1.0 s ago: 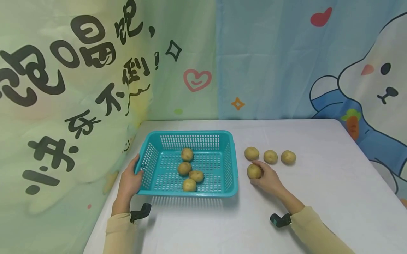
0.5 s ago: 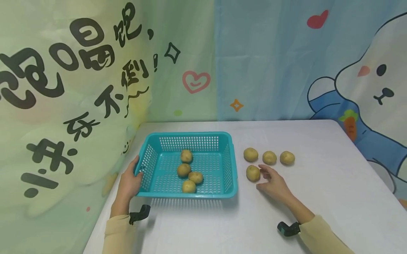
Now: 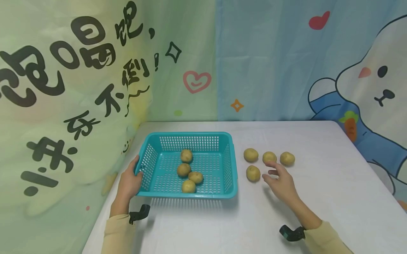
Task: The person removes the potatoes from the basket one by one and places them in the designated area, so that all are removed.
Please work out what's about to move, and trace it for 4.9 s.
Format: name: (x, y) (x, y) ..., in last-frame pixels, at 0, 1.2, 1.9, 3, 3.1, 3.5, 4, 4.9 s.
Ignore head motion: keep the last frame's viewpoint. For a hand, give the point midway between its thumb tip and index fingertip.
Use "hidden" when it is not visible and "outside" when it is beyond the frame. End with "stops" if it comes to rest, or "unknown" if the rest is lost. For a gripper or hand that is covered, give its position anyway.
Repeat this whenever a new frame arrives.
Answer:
right hand: (267, 167) (216, 148) (202, 145) (198, 161) (198, 164) (196, 170) (200, 177) (202, 171)

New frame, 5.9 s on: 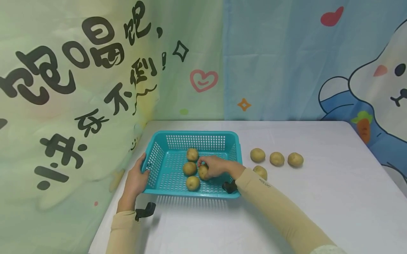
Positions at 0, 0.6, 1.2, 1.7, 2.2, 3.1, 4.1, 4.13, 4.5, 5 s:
oval yellow potato: (204, 172) (204, 172) (205, 173) (202, 162) (197, 159) (214, 166) (252, 169) (253, 169) (268, 176) (278, 181)
right hand: (207, 171) (207, 172) (207, 172) (203, 162) (199, 158) (215, 165) (253, 166) (254, 166) (270, 171) (279, 177)

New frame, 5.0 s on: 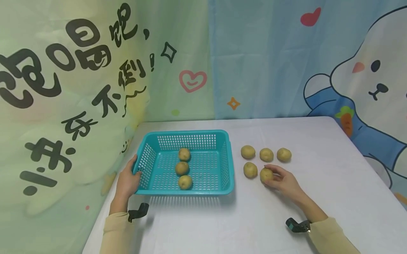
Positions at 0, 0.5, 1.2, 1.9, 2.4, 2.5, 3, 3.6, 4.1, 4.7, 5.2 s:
right hand: (268, 172) (271, 170) (272, 168) (287, 168) (260, 168) (255, 167) (231, 157) (197, 160) (189, 160) (186, 162) (186, 169)

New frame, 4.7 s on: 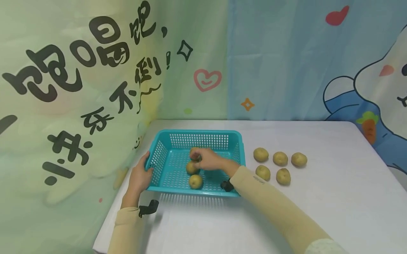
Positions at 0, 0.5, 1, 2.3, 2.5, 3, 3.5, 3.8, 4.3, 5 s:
brownish yellow potato: (193, 168) (193, 169) (196, 171) (203, 168) (204, 166) (207, 157) (213, 157) (214, 162) (225, 162) (260, 161)
right hand: (197, 161) (197, 168) (200, 168) (205, 167) (206, 166) (208, 157) (214, 156) (213, 161) (225, 160) (261, 157)

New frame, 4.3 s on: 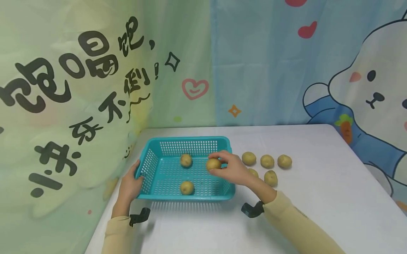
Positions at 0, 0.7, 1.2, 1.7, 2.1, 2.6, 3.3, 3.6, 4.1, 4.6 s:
brownish yellow potato: (213, 165) (246, 162) (276, 167) (289, 180) stops
right hand: (214, 163) (247, 159) (277, 163) (290, 176) (291, 176) (288, 179) (294, 182) (298, 186) (289, 174) (243, 161)

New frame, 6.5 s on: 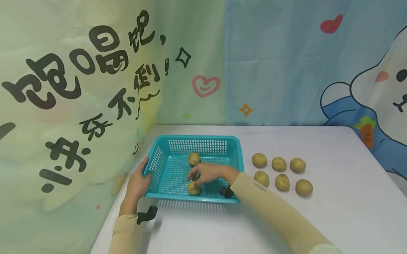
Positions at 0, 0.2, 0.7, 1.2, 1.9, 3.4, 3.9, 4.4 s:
round yellow potato: (195, 188) (194, 188) (195, 189) (198, 172) (211, 166) (262, 195) (263, 200) (262, 200)
right hand: (197, 182) (197, 185) (198, 192) (198, 175) (212, 167) (264, 194) (265, 199) (263, 197)

